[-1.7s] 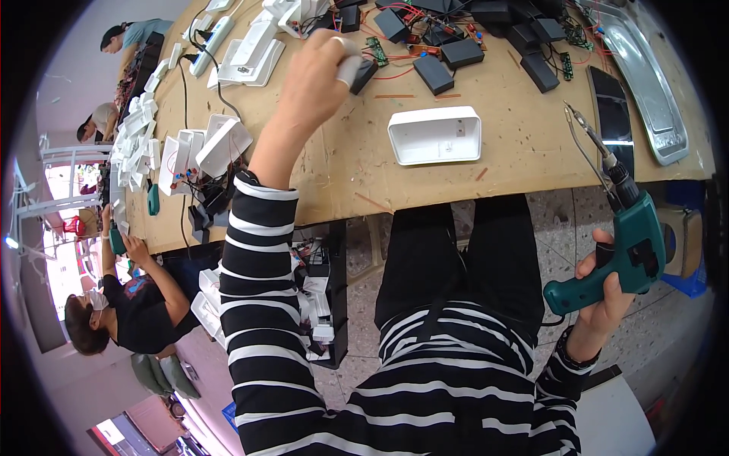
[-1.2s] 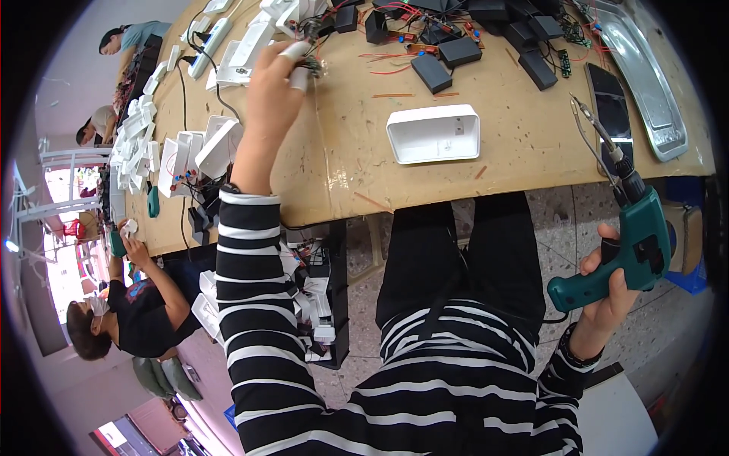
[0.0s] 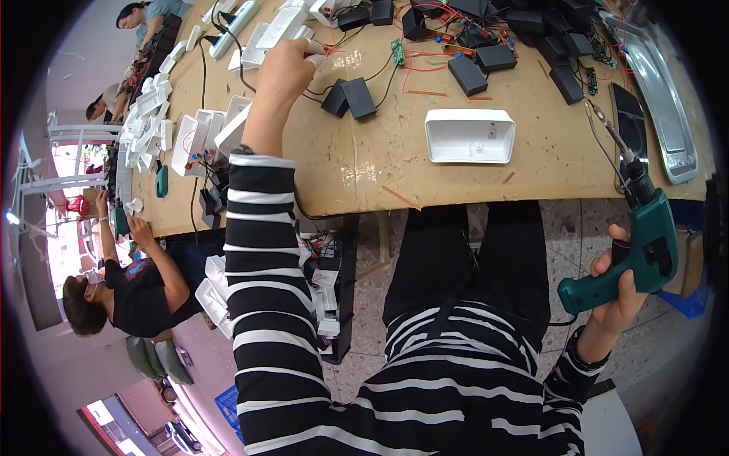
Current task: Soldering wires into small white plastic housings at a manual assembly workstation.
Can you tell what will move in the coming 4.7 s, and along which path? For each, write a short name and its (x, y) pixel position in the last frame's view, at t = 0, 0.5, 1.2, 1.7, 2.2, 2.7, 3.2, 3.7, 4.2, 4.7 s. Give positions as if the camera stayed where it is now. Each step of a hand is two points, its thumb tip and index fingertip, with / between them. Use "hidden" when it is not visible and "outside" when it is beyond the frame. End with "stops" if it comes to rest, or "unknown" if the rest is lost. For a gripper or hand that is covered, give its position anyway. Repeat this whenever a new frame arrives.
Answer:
green soldering gun: (649, 242) (638, 226) (567, 157) (579, 161) (607, 301) (585, 294) (583, 281) (578, 270) stops
white plastic housing: (469, 137) (469, 137) (469, 132) (486, 140) (495, 138) (500, 137) (496, 142) stops
black box with circuit board and red wires: (336, 98) (287, 116) (455, 198) (496, 162) (504, 145) (502, 145) (498, 151) stops
left hand: (312, 65)/(311, 55) (249, 84)/(244, 67) (457, 164)/(456, 151) (471, 163)/(474, 152) (489, 148)/(490, 137) (495, 141)/(496, 134) (495, 144)/(485, 141) (493, 142)/(486, 138) stops
right hand: (630, 271)/(641, 221) (621, 265)/(624, 207) (566, 174)/(538, 134) (584, 183)/(551, 144) (575, 333)/(596, 276) (545, 321)/(573, 269) (539, 310)/(564, 266) (536, 295)/(555, 259) (535, 294)/(554, 262) (534, 294)/(562, 253)

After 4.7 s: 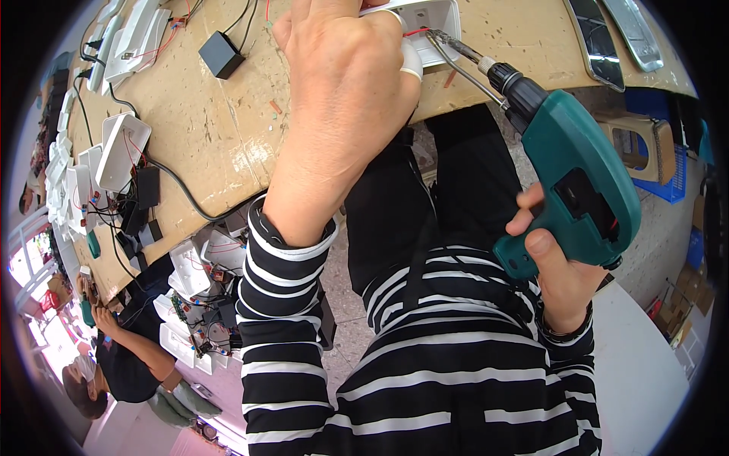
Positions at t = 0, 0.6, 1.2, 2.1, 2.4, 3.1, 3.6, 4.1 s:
green soldering gun: (579, 180) (581, 185) (580, 185) (627, 228) (632, 218) (632, 213) (624, 222) (593, 219)
white plastic housing: (413, 33) (413, 32) (413, 33) (405, 34) (407, 33) (394, 31) (394, 31) (407, 29)
black box with circuit board and red wires: (413, 33) (414, 32) (414, 32) (408, 36) (411, 109) (424, 110) (424, 109) (428, 115)
left hand: (407, 33)/(397, 25) (406, 33)/(394, 27) (408, 35)/(398, 28) (415, 36)/(411, 21) (394, 47)/(395, 32) (402, 72)/(411, 44) (399, 57)/(406, 43) (405, 36)/(405, 27)
right hand: (530, 232)/(549, 165) (535, 239)/(554, 166) (533, 239)/(553, 161) (588, 284)/(607, 185) (592, 269)/(613, 179) (598, 261)/(618, 176) (587, 272)/(605, 181) (550, 268)/(567, 181)

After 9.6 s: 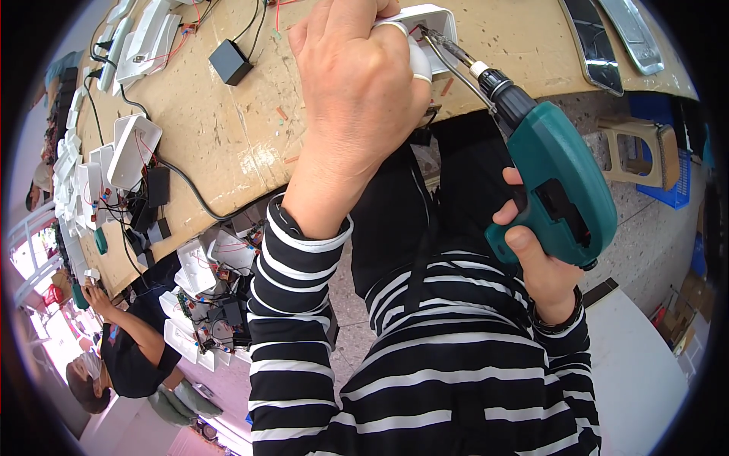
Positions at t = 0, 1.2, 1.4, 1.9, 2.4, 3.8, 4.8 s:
green soldering gun: (560, 185) (562, 187) (566, 195) (605, 221) (624, 221) (633, 161) (640, 184)
white plastic housing: (409, 42) (410, 43) (410, 43) (415, 41) (340, 136) hidden hidden
white plastic housing: (149, 31) (149, 31) (149, 31) (149, 31) hidden (174, 31) (346, 70)
left hand: (426, 28)/(424, 20) (429, 27)/(427, 19) (429, 28)/(428, 20) (434, 37)/(427, 29) (334, 145)/(302, 138) (154, 33)/(153, 32) (290, 38)/(288, 4)
right hand: (508, 233)/(536, 160) (510, 234)/(539, 159) (513, 241)/(542, 164) (557, 265)/(583, 183) (582, 257)/(605, 188) (610, 204)/(610, 138) (614, 226)/(625, 154)

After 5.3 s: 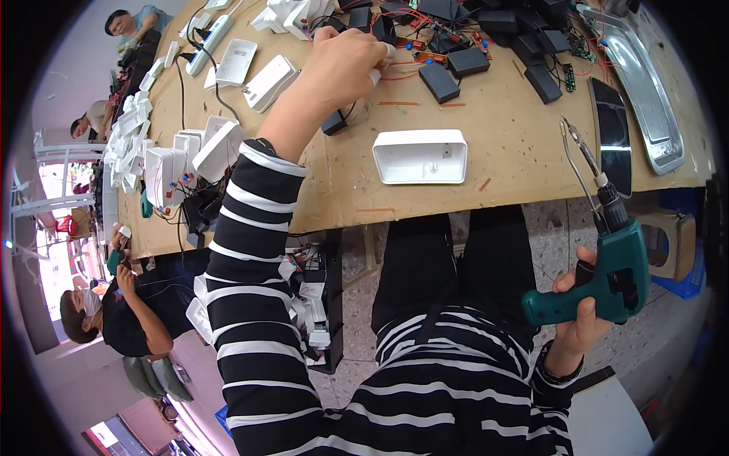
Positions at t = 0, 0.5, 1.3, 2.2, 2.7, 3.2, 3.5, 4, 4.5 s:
green soldering gun: (621, 268) (616, 264) (539, 217) (555, 192) (564, 189) (573, 253) (582, 251) (547, 196) (536, 170)
black box with circuit board and red wires: (333, 121) (333, 121) (427, 236) (475, 228) (441, 209) (481, 245) (487, 255) (414, 202) (433, 243)
left hand: (362, 73)/(377, 60) (376, 58)/(386, 47) (422, 231)/(431, 207) (470, 229)/(484, 212) (439, 214)/(444, 203) (474, 254)/(483, 242) (481, 262)/(488, 248) (413, 202)/(411, 194) (439, 203)/(440, 193)
right hand: (589, 301)/(612, 245) (585, 296)/(607, 239) (556, 284)/(489, 184) (571, 242)/(520, 180) (572, 234)/(529, 174) (498, 259)/(526, 209) (500, 266)/(538, 216) (524, 244)/(518, 166) (521, 202)/(509, 147)

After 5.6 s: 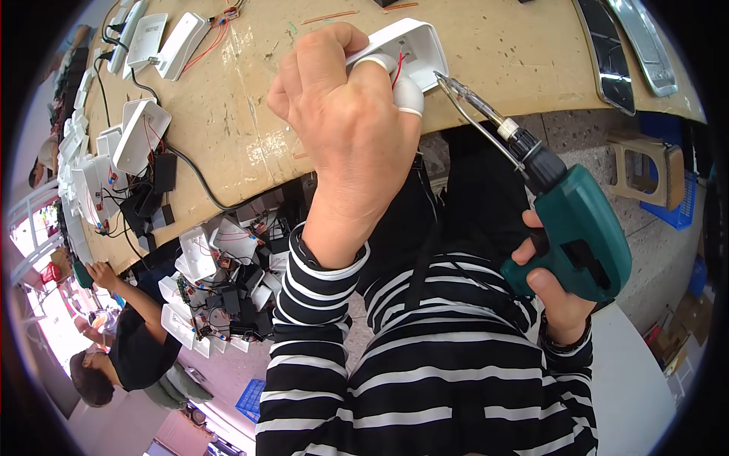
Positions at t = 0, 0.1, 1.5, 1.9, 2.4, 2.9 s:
green soldering gun: (581, 234) (577, 227) (569, 194) (570, 193) (576, 197) (581, 196)
right hand: (531, 280)/(551, 200) (528, 272)/(549, 195) (521, 247)/(537, 190) (523, 248)/(544, 174) (526, 254)/(550, 172) (527, 248)/(547, 181)

